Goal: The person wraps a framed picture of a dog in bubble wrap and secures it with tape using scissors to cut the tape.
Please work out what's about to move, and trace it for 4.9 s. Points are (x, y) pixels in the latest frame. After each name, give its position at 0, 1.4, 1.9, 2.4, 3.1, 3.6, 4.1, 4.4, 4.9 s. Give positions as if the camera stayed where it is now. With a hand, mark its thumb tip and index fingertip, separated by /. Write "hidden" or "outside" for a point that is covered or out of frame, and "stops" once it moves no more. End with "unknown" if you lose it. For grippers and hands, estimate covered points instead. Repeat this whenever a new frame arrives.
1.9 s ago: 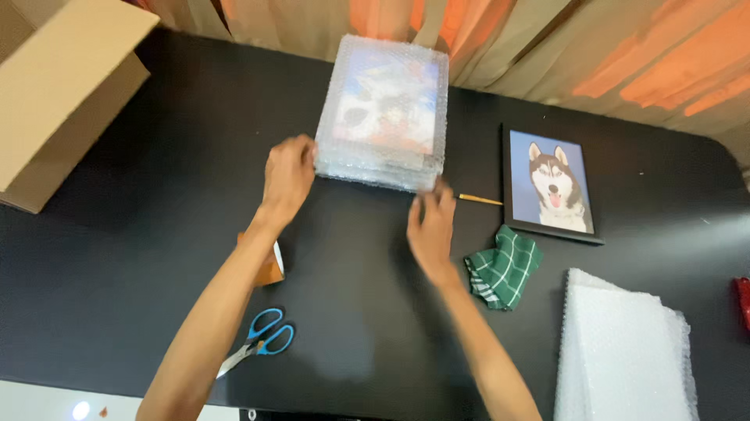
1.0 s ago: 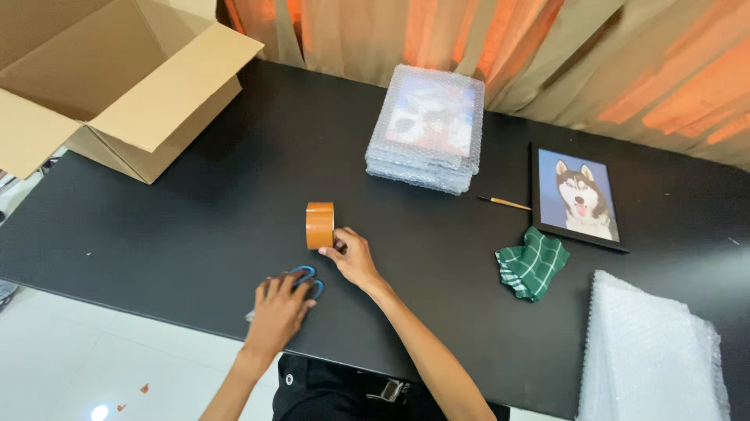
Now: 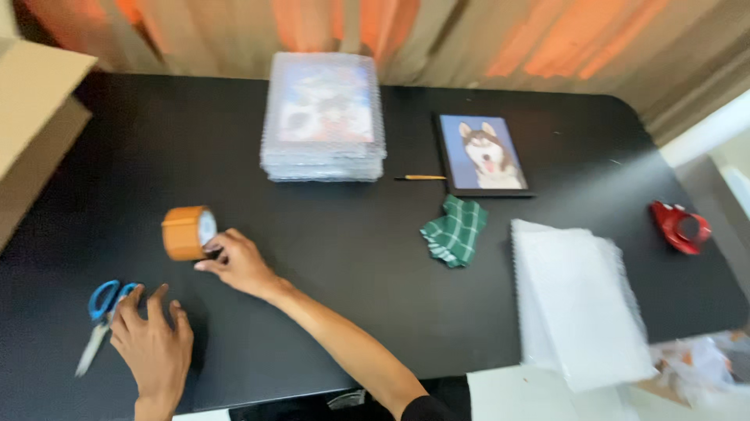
brown tape roll: (190, 233) (209, 197) (155, 218) (155, 220) stops
long bubble wrap sheet: (580, 304) (577, 291) (578, 289) (594, 285) (476, 273) (484, 273) (384, 265) (367, 272) (348, 275)
left hand: (173, 304)/(161, 288) (215, 212)/(175, 181) (149, 220)/(143, 244) unknown
right hand: (200, 266)/(210, 250) (529, 266)/(534, 265) (532, 265)/(537, 264) (551, 254)/(556, 252) (501, 262)/(509, 252) (500, 249)/(508, 246) (353, 246)/(364, 234) (341, 251)/(351, 245) (400, 239)/(399, 237)

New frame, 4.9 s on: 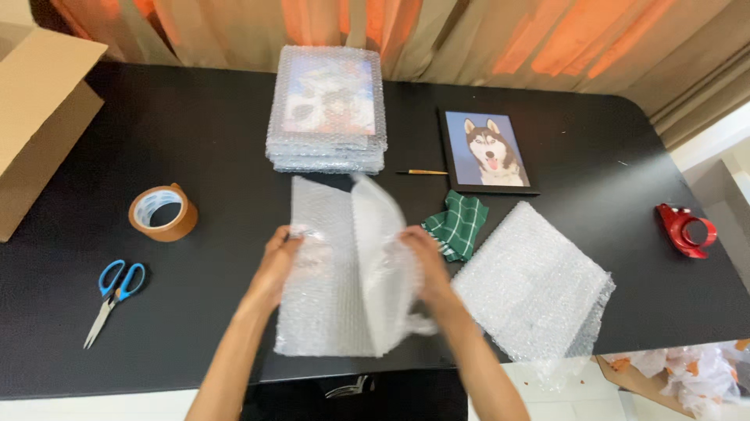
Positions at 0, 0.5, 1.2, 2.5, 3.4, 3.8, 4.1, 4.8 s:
long bubble wrap sheet: (346, 269) (363, 271) (358, 275) (371, 277) (366, 282) (351, 287) stops
left hand: (303, 240)/(307, 232) (278, 253)/(269, 238) (389, 245)/(385, 246) (216, 263)/(209, 251) (295, 274)/(295, 251) (318, 250)/(324, 236) (430, 196)/(434, 185) (454, 176)/(443, 175)
right hand: (400, 236)/(399, 234) (459, 248)/(452, 251) (452, 245)/(445, 245) (537, 259)/(553, 251) (472, 255)/(469, 234) (555, 201)/(553, 201) (536, 177)/(546, 175) (527, 171)/(526, 179)

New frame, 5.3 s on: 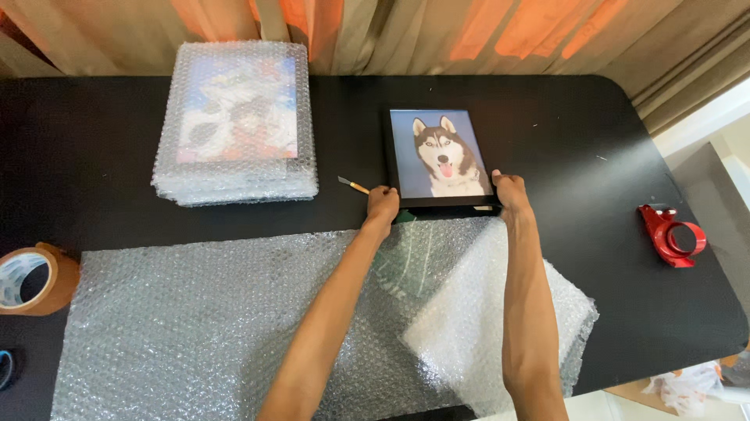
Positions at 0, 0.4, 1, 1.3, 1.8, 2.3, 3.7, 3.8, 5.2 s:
long bubble wrap sheet: (287, 327) (287, 327) (287, 327) (287, 327) (287, 327) (272, 313) (213, 318) (211, 320) (335, 301)
framed husky picture: (441, 158) (452, 117) (369, 162) (259, 282) (225, 367) (330, 330) (243, 335) (244, 335) (222, 346)
left hand: (393, 190)/(394, 193) (383, 182)/(390, 178) (226, 223)/(252, 219) (113, 346)/(147, 348) outside/(142, 394) (7, 407)/outside outside outside outside/(1, 365)
right hand: (485, 172)/(487, 179) (511, 163)/(503, 168) (444, 274)/(446, 273) (339, 329)/(358, 271) (299, 336)/(293, 356) (393, 319)/(379, 327) (307, 298)/(303, 325) (310, 301)/(307, 326) (273, 333)/(297, 316)

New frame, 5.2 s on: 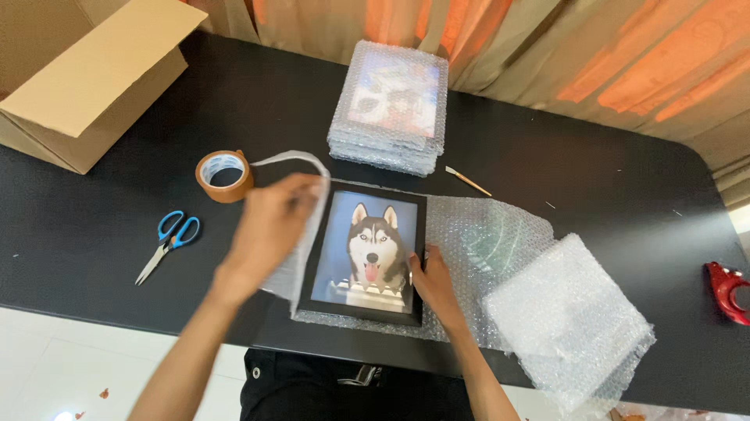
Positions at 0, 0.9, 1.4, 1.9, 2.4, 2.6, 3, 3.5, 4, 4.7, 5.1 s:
long bubble wrap sheet: (436, 257) (421, 263) (422, 264) (418, 263) (417, 264) (415, 262) (418, 264) (404, 270) (391, 275) (343, 271) (342, 272)
framed husky picture: (367, 253) (375, 255) (375, 255) (375, 255) (375, 255) (373, 256) (374, 253) (341, 247) (326, 245) (279, 257) (280, 258)
left hand: (309, 191)/(320, 184) (435, 290)/(444, 278) (424, 330)/(428, 322) (421, 341)/(434, 330) (359, 294)/(375, 275) (313, 246)/(304, 235) (326, 239)/(321, 247) (318, 222)/(303, 225) (315, 227)/(298, 224) (225, 239)/(220, 244) (236, 241)/(221, 243)
right hand: (414, 249)/(424, 248) (437, 224)/(433, 229) (429, 233)/(436, 243) (440, 238)/(440, 240) (423, 255)/(424, 240) (423, 257)/(421, 249) (423, 259)/(422, 250) (382, 262)/(379, 260) (351, 253)/(349, 247) (342, 247)/(348, 240) (340, 236)/(345, 236)

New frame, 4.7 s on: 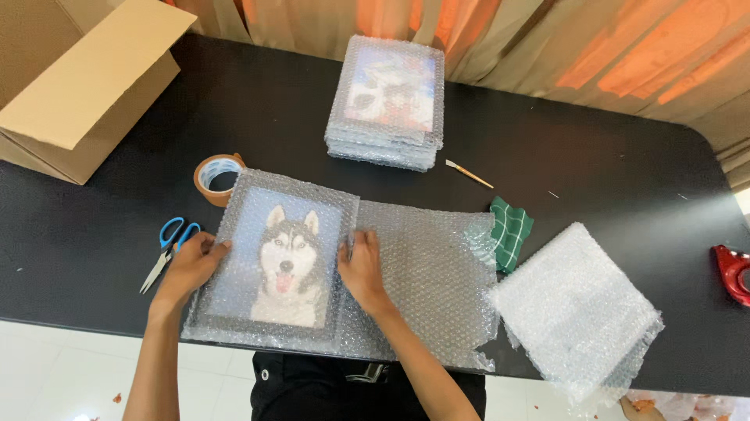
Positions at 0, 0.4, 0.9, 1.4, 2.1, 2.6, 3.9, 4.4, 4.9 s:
long bubble wrap sheet: (346, 271) (345, 273) (347, 272) (352, 271) (347, 273) (343, 273) (425, 272) (418, 267) (409, 270)
framed husky picture: (281, 260) (281, 260) (281, 261) (294, 263) (284, 259) (280, 257) (378, 249) (408, 261) (398, 266)
left hand: (226, 244)/(221, 249) (236, 246)/(222, 248) (220, 243)/(218, 252) (244, 246)/(235, 249) (243, 244)/(232, 235) (244, 244)/(233, 236) (394, 205)/(380, 231) (374, 241)/(370, 238) (360, 246)/(340, 234)
right hand: (344, 247)/(349, 239) (341, 236)/(346, 235) (342, 236)/(346, 234) (358, 232)/(359, 228) (349, 246)/(354, 245) (345, 244)/(344, 243) (379, 256)/(374, 261) (453, 273)/(457, 266) (445, 286)/(457, 268)

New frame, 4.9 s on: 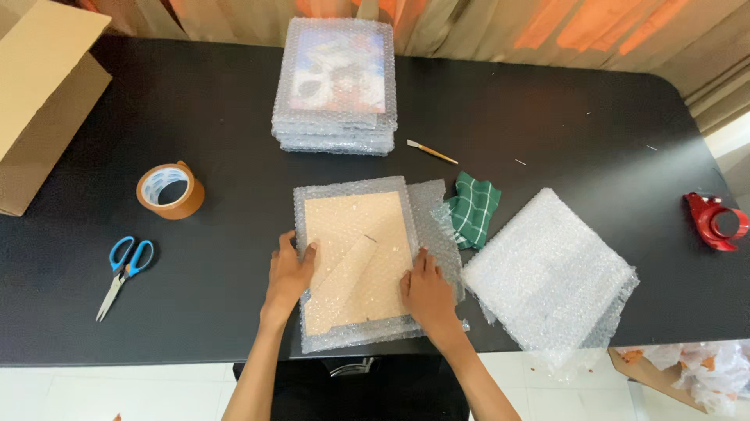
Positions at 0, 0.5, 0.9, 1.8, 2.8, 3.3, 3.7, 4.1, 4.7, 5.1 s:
left hand: (312, 245)/(293, 235) (301, 237)/(307, 243) (298, 237)/(295, 232) (422, 278)/(426, 270) (412, 245)/(425, 233) (420, 242)/(423, 233) (418, 228)/(416, 205) (382, 179)/(386, 174) (400, 304)/(418, 305) (412, 330)/(420, 326)
right hand: (409, 275)/(421, 254) (406, 266)/(416, 264) (416, 261)/(430, 258) (456, 259)/(452, 265) (452, 245)/(458, 249) (456, 241)/(456, 247) (438, 241)/(439, 239) (389, 269)/(388, 249) (452, 291)/(453, 306) (455, 291)/(452, 304)

